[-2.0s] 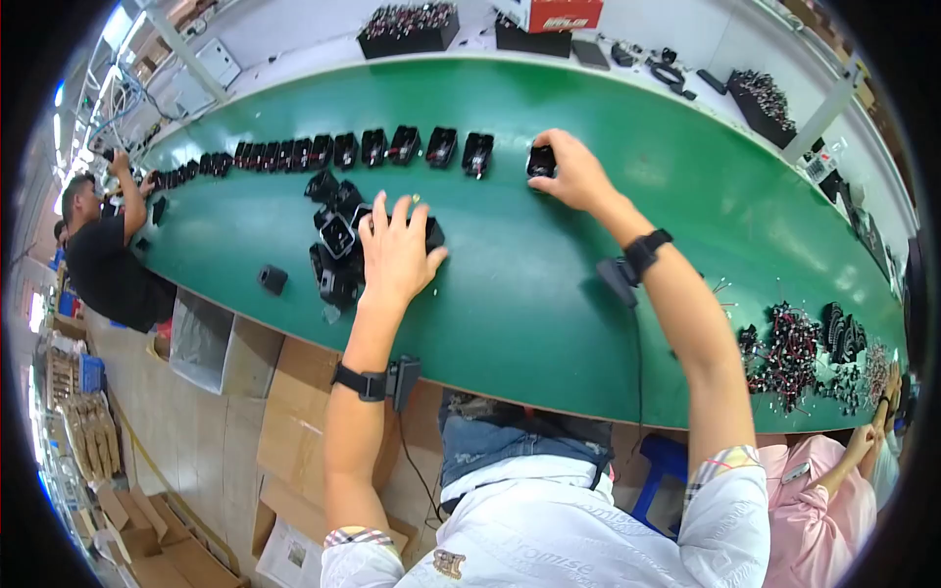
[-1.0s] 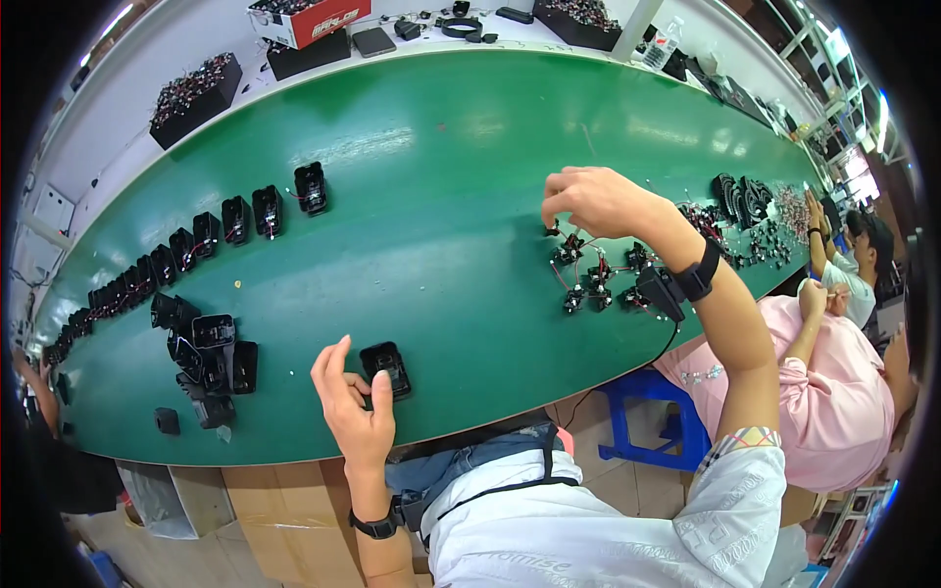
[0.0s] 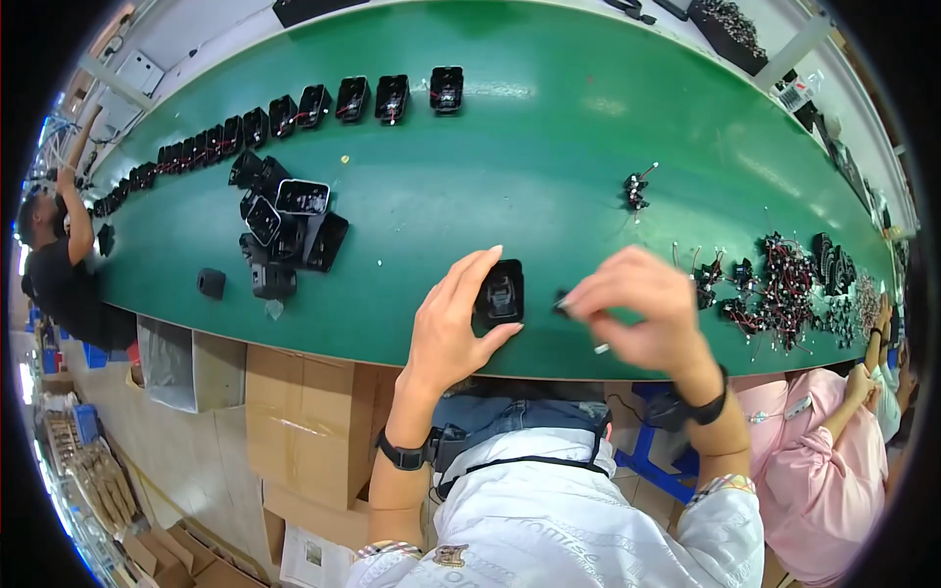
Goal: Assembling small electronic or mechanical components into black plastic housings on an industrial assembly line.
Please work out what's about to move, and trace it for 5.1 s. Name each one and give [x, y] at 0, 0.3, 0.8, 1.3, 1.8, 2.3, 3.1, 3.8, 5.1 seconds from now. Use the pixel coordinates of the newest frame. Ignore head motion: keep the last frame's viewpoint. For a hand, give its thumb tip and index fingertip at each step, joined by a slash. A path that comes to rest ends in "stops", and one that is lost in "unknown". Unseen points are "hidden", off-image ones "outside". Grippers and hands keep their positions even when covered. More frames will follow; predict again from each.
black plastic housing: [501, 293] [510, 302] [503, 302] [498, 296] [482, 101] [456, 76] stops
black plastic housing: [325, 241] [325, 241] [325, 241] [325, 241] hidden hidden [400, 266] [533, 330] [533, 336]
black plastic housing: [290, 240] [290, 240] [290, 240] [290, 240] hidden hidden [333, 249] [345, 266] [345, 266]
small wired component: [565, 304] [509, 311] [509, 310] [508, 309] hidden hidden hidden hidden hidden
small wired component: hidden hidden hidden hidden hidden hidden [609, 252] [592, 323] [529, 345]
left hand: [509, 330]/[497, 250] [519, 333]/[516, 260] [516, 330]/[513, 259] [512, 321]/[500, 247] [482, 134]/[491, 80] [422, 171]/[408, 127] [394, 275]/[400, 237] [551, 367]/[531, 277] [559, 376]/[535, 297]
right hand: [592, 306]/[584, 305] [532, 324]/[520, 321] [523, 319]/[513, 318] [552, 315]/[523, 295] [588, 308]/[585, 286] [641, 259]/[646, 227] [614, 263]/[610, 249] [589, 332]/[597, 322] [571, 362]/[578, 343]

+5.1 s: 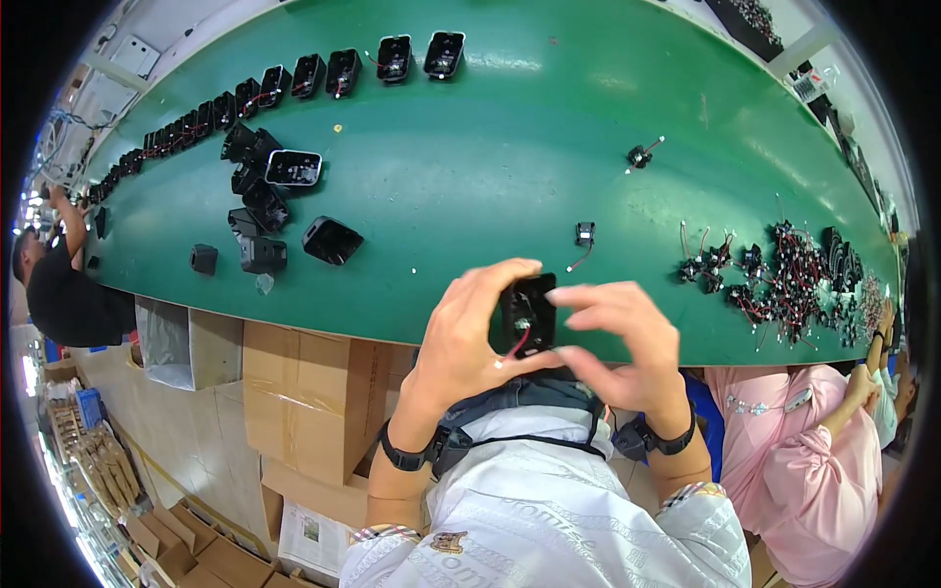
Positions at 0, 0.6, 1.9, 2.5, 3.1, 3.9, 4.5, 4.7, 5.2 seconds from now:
black plastic housing: [528, 315] [512, 72] [488, 36] [454, 44] stops
black plastic housing: [332, 241] [332, 241] [332, 241] [388, 255] [534, 301] [526, 311] [524, 318] [522, 323] [527, 327]
small wired component: [523, 323] hidden [488, 48] [462, 53] stops
small wired component: [585, 234] [585, 234] [598, 258] [594, 251] [554, 311] [527, 312] stops
left hand: [555, 357]/[531, 272] [531, 109]/[503, 60] [504, 106]/[477, 63] [416, 269]/[390, 229] [553, 340]/[536, 249] [547, 309]/[512, 268] [543, 365]/[533, 263] [538, 377]/[533, 269] [534, 378]/[543, 260]
right hand: [568, 343]/[576, 323] [595, 274]/[608, 232] [586, 258]/[586, 240] [585, 258]/[593, 246] [563, 321]/[566, 306] [534, 317]/[551, 319] [539, 317]/[538, 305] stops

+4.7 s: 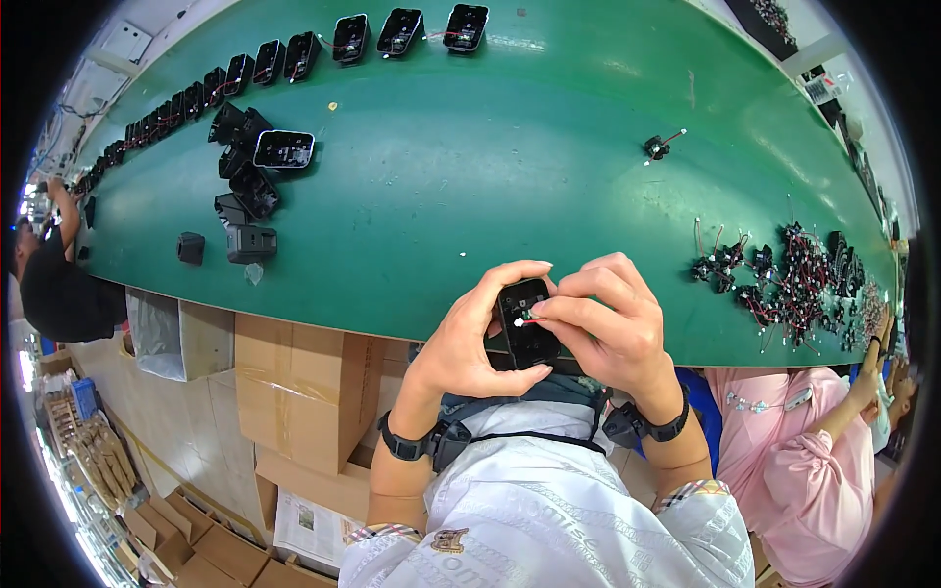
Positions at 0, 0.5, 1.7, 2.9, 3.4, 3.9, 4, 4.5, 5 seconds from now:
black plastic housing: [528, 322] [534, 327] [517, 75] [476, 25] stops
black plastic housing: [284, 150] [284, 150] [284, 150] hidden [442, 267] [531, 304] [531, 303] [520, 295] [523, 300]
small wired component: [656, 147] [656, 147] [656, 147] [649, 158] [647, 183] [585, 278] [570, 300] [552, 308] [562, 317]
left hand: [542, 378]/[541, 264] [539, 380]/[552, 255] [460, 273]/[488, 202] [408, 201]/[402, 168] [460, 290]/[420, 197] [541, 348]/[521, 247] [542, 350]/[522, 248] [537, 343]/[514, 240] [544, 347]/[512, 246]
right hand: [544, 318]/[544, 306] [551, 319]/[549, 307] [503, 102]/[520, 45] [647, 168]/[655, 143] [655, 176]/[652, 148] [591, 301]/[598, 290] [578, 312]/[584, 299] [561, 313]/[560, 300] [549, 328]/[566, 313]

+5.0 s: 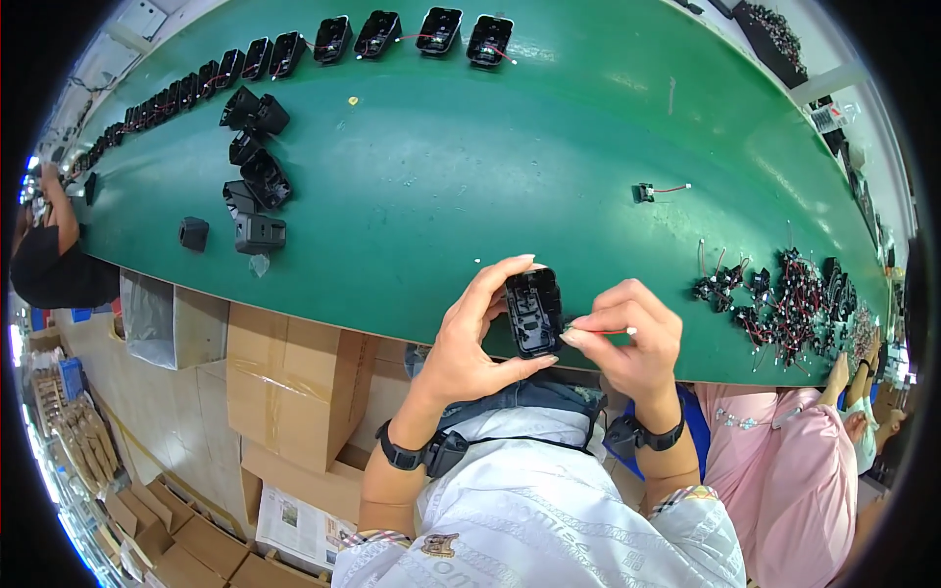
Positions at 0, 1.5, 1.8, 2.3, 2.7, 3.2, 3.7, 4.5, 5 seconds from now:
black plastic housing: [534, 312] [534, 80] [502, 51] [485, 46] stops
black plastic housing: [260, 234] [260, 234] [258, 236] [254, 239] [250, 242] [274, 246] [511, 283] [554, 317] [543, 334]
small wired component: [644, 193] [644, 193] [644, 193] [644, 193] [644, 193] [610, 248] [623, 267] [598, 324] [571, 353]
left hand: [549, 358]/[526, 257] [529, 103]/[547, 44] [491, 79]/[504, 25] [330, 158]/[323, 96] [276, 257]/[231, 230] [291, 252]/[267, 234] [506, 326]/[509, 307] [547, 329]/[570, 270] [549, 386]/[566, 274]
right hand: [557, 340]/[575, 326] [575, 299]/[582, 278] [560, 290]/[566, 276] [623, 230]/[668, 197] [587, 215]/[616, 168] [580, 246]/[582, 228] [609, 269]/[633, 222] [593, 327]/[615, 305] [568, 356]/[590, 328]

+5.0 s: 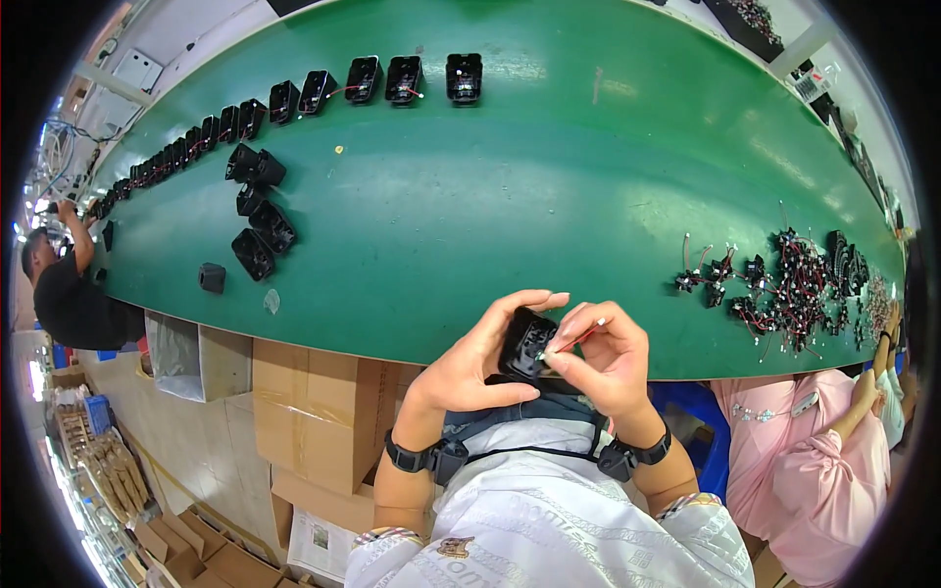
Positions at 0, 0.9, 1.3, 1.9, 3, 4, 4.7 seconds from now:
black plastic housing: [528, 344] [531, 337] [518, 333] [519, 78] [445, 73] stops
black plastic housing: [212, 278] [212, 278] [212, 278] [212, 278] hidden [461, 311] [534, 321]
small wired component: [541, 357] [525, 356] [509, 346] [517, 79] hidden hidden hidden
small wired component: hidden hidden hidden hidden [690, 268] [681, 246] [540, 333]
left hand: [538, 391]/[543, 286] [556, 374]/[533, 281] [546, 365]/[517, 278] [528, 112]/[515, 49] [227, 278]/[214, 270] [470, 318]/[457, 264] [508, 308]/[532, 263]
right hand: [550, 362]/[567, 334] [547, 357]/[553, 345] [588, 339]/[593, 316] [581, 304]/[583, 290] [683, 279]/[695, 248] [669, 234]/[675, 214] [557, 328]/[566, 322]

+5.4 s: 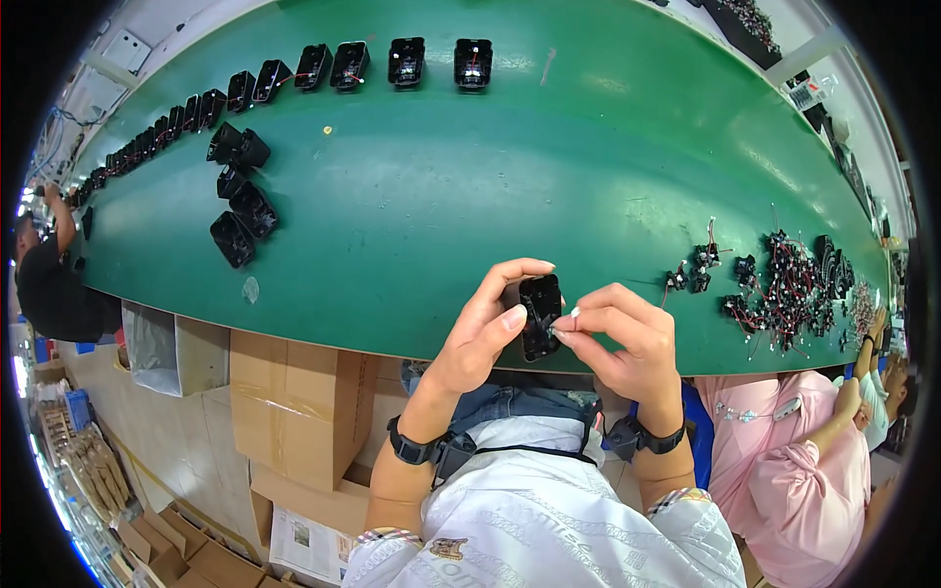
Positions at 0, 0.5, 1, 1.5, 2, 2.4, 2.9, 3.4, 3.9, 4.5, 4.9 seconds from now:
black plastic housing: [540, 316] [545, 311] [535, 300] [497, 71] [482, 69] stops
black plastic housing: [232, 240] [232, 240] [232, 240] [230, 236] [264, 274] [478, 294] [544, 317] [547, 320] [542, 321] stops
small wired component: [550, 326] [541, 330] [532, 314] hidden hidden hidden hidden hidden hidden hidden hidden
small wired component: [675, 279] [675, 279] [675, 279] [675, 279] [675, 279] [679, 273] [663, 284] [593, 310] [566, 334] [560, 334] [549, 335]
left hand: [521, 311]/[541, 264] [528, 312]/[549, 267] [500, 293]/[502, 234] [250, 223]/[208, 199] [291, 268]/[242, 237] [499, 316]/[471, 246] [564, 341]/[544, 264] [573, 352]/[548, 272] [572, 353]/[541, 269] [565, 345]/[542, 271] [565, 348]/[541, 274]
right hand: [560, 338]/[564, 325] [550, 337]/[554, 328] [537, 338]/[536, 294] [492, 99]/[496, 71] [699, 273]/[703, 248] [678, 289]/[676, 265] [658, 291]/[659, 273] [597, 324]/[595, 305] [574, 336]/[581, 325] [566, 331]/[573, 324] [560, 341]/[559, 326]

